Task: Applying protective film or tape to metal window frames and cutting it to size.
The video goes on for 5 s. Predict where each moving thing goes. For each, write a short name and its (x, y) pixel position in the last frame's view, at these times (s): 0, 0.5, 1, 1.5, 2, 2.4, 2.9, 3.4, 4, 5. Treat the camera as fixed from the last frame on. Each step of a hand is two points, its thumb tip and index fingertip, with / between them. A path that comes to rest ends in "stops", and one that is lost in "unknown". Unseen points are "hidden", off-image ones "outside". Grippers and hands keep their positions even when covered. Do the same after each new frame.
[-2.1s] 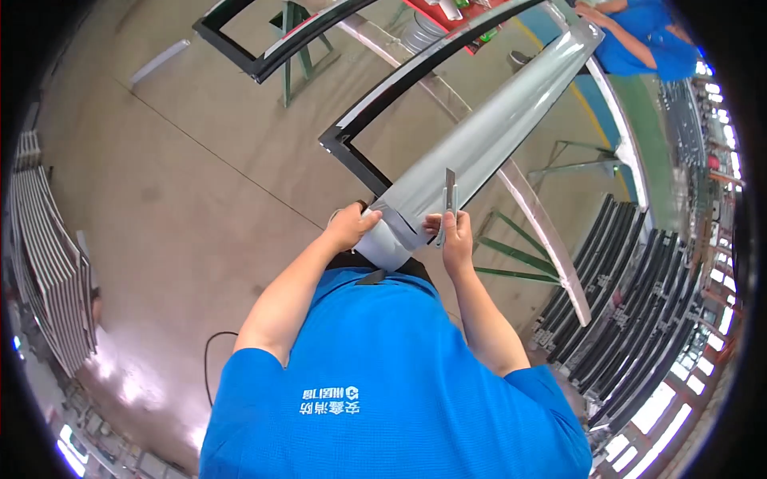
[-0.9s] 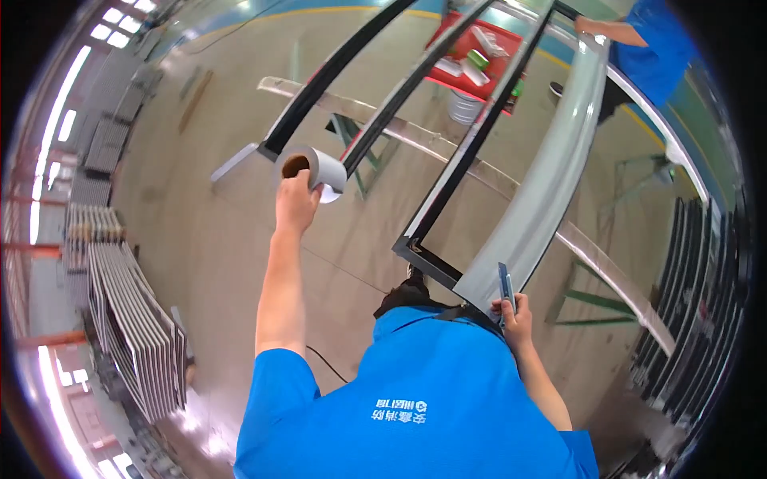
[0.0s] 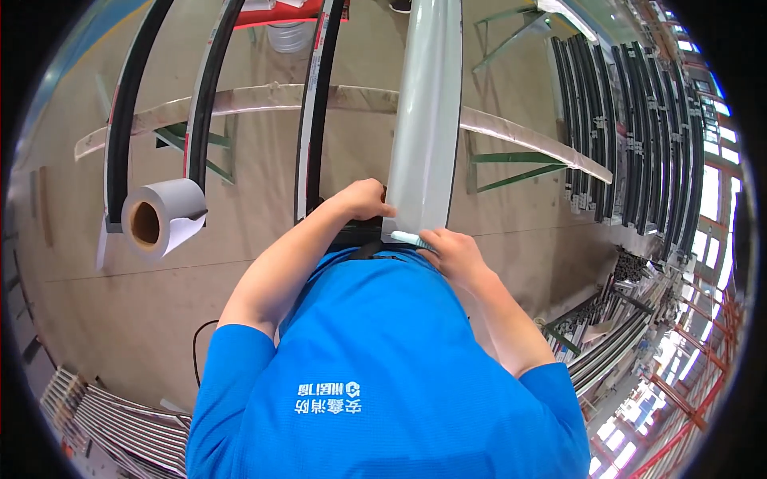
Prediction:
light blue utility knife: (410, 239) (428, 242) (422, 237) (414, 231) (432, 240) (420, 234) (441, 237) (427, 240) (461, 223) (462, 240)
left hand: (394, 214)/(379, 206) (388, 219)/(376, 212) (388, 218)/(377, 210) (387, 217)/(376, 210) (385, 217)/(374, 209) (386, 218)/(376, 210) (386, 215)/(376, 206) (388, 215)/(380, 208) (399, 216)/(395, 213) (413, 179)/(418, 196)
right hand: (421, 252)/(423, 240) (443, 255)/(447, 247) (434, 247)/(438, 242) (430, 242)/(431, 237) (442, 250)/(447, 243) (431, 246)/(436, 239) (454, 250)/(459, 242) (439, 254)/(444, 246) (457, 226)/(456, 232) (459, 235)/(455, 239)

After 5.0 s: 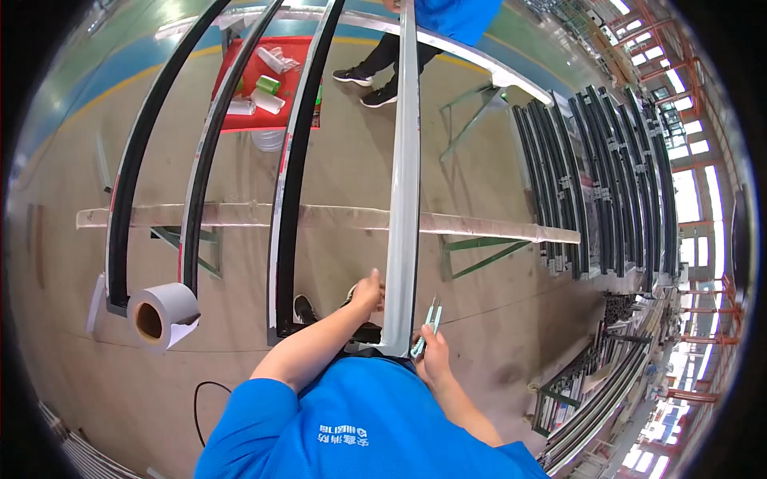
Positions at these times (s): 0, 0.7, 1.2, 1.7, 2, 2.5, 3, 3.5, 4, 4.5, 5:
light blue utility knife: (428, 329) (428, 318) (430, 318) (430, 314) (422, 309) (416, 304) (433, 279) (446, 263) (404, 278) (290, 282) (304, 293)
left hand: (380, 278)/(387, 291) (390, 338)/(391, 326) (390, 328)/(390, 320) (412, 286)/(392, 291) (399, 230)/(390, 250) (393, 214)/(369, 229) (405, 199)/(390, 168) (411, 306)/(413, 274) (341, 347)/(359, 330) (183, 357)/(160, 335) (175, 337)/(162, 329)
right hand: (424, 326)/(422, 329) (428, 313)/(425, 319) (429, 313)/(425, 319) (426, 310)/(423, 313) (420, 306)/(418, 310) (414, 300)/(409, 305) (433, 275)/(428, 278) (444, 260)/(441, 262) (404, 274)/(401, 278) (295, 276)/(289, 279) (305, 287)/(301, 291)

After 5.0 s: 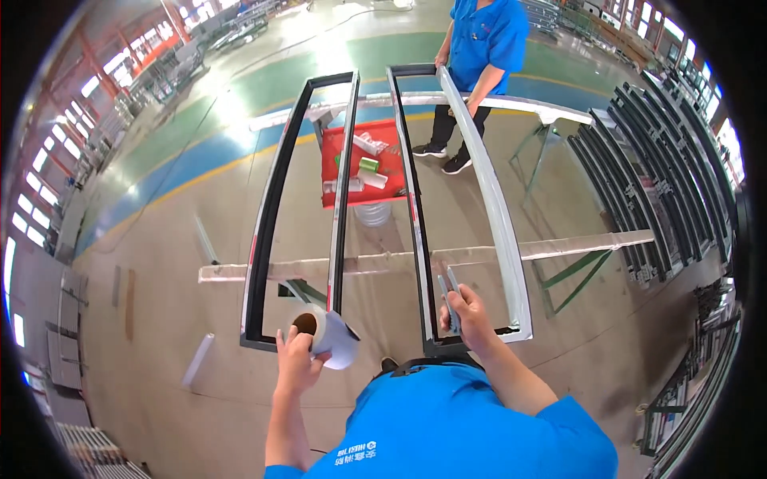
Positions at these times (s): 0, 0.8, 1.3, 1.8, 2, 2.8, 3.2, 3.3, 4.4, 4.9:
roll of grey protective film: (324, 338) (429, 246) (423, 228) (401, 185) (404, 191) (412, 186) (414, 188) (413, 188) (420, 192) (425, 191)
light blue utility knife: (451, 299) (505, 272) (475, 228) (438, 179) (437, 186) (443, 187) (446, 189) (445, 189) (452, 189) (457, 194)
left hand: (326, 354)/(316, 345) (427, 235)/(426, 236) (419, 212)/(416, 220) (395, 170)/(392, 177) (399, 178)/(390, 182) (406, 173)/(394, 177) (408, 172)/(396, 180) stops
right hand: (452, 293)/(447, 300) (501, 281)/(499, 276) (468, 236)/(472, 236) (429, 187)/(437, 186) (427, 191)/(436, 192) (432, 190)/(438, 192) (433, 192)/(441, 192) (433, 191)/(441, 193) (440, 186)/(446, 190) (446, 192)/(451, 193)

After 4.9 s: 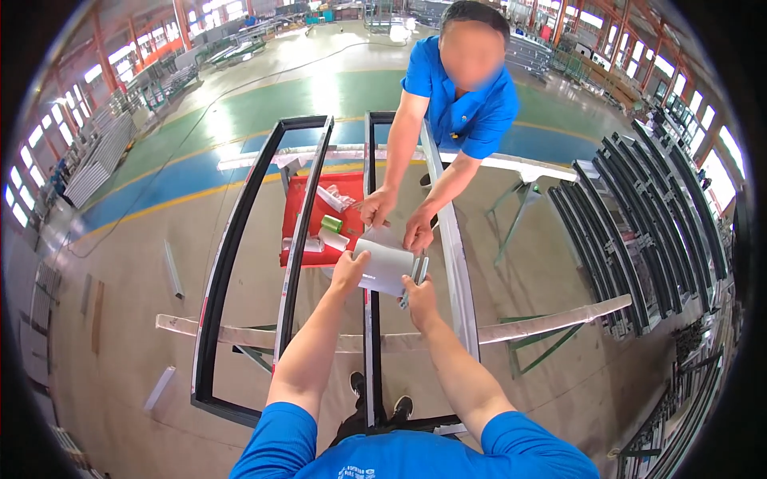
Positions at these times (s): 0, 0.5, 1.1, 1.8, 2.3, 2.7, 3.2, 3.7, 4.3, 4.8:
roll of grey protective film: (383, 267) (384, 320) (392, 401) (388, 448) (405, 457) (411, 466) (408, 458) (406, 455) stops
light blue utility knife: (416, 278) (421, 327) (430, 405) (430, 447) (446, 455) (447, 463) (446, 455) (443, 454) (441, 451) (446, 430)
left hand: (367, 252)/(358, 255) (366, 304)/(358, 309) (368, 398)/(360, 395) (367, 449)/(359, 438) (386, 444)/(381, 447) (389, 445)/(389, 457) (386, 442)/(389, 449) (381, 440)/(386, 445) (381, 433)/(386, 442) (382, 428)/(380, 440)
right hand: (404, 276)/(409, 275) (411, 325)/(414, 321) (418, 408)/(420, 394) (416, 448)/(423, 436) (432, 460)/(439, 448) (434, 465)/(442, 455) (433, 456)/(439, 451) (430, 454)/(436, 447) (428, 452)/(433, 445) (433, 440)/(440, 433)

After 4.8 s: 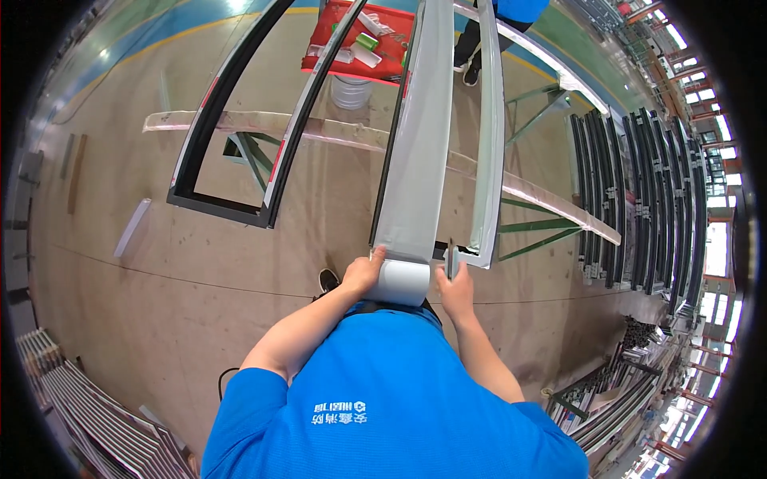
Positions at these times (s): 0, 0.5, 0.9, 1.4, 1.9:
light blue utility knife: (451, 263) (448, 248) (418, 254) (408, 251) (402, 250)
right hand: (436, 271)/(443, 266) (434, 246)/(434, 243) (425, 269)/(424, 253) (412, 263)/(417, 249) (409, 262)/(412, 248)

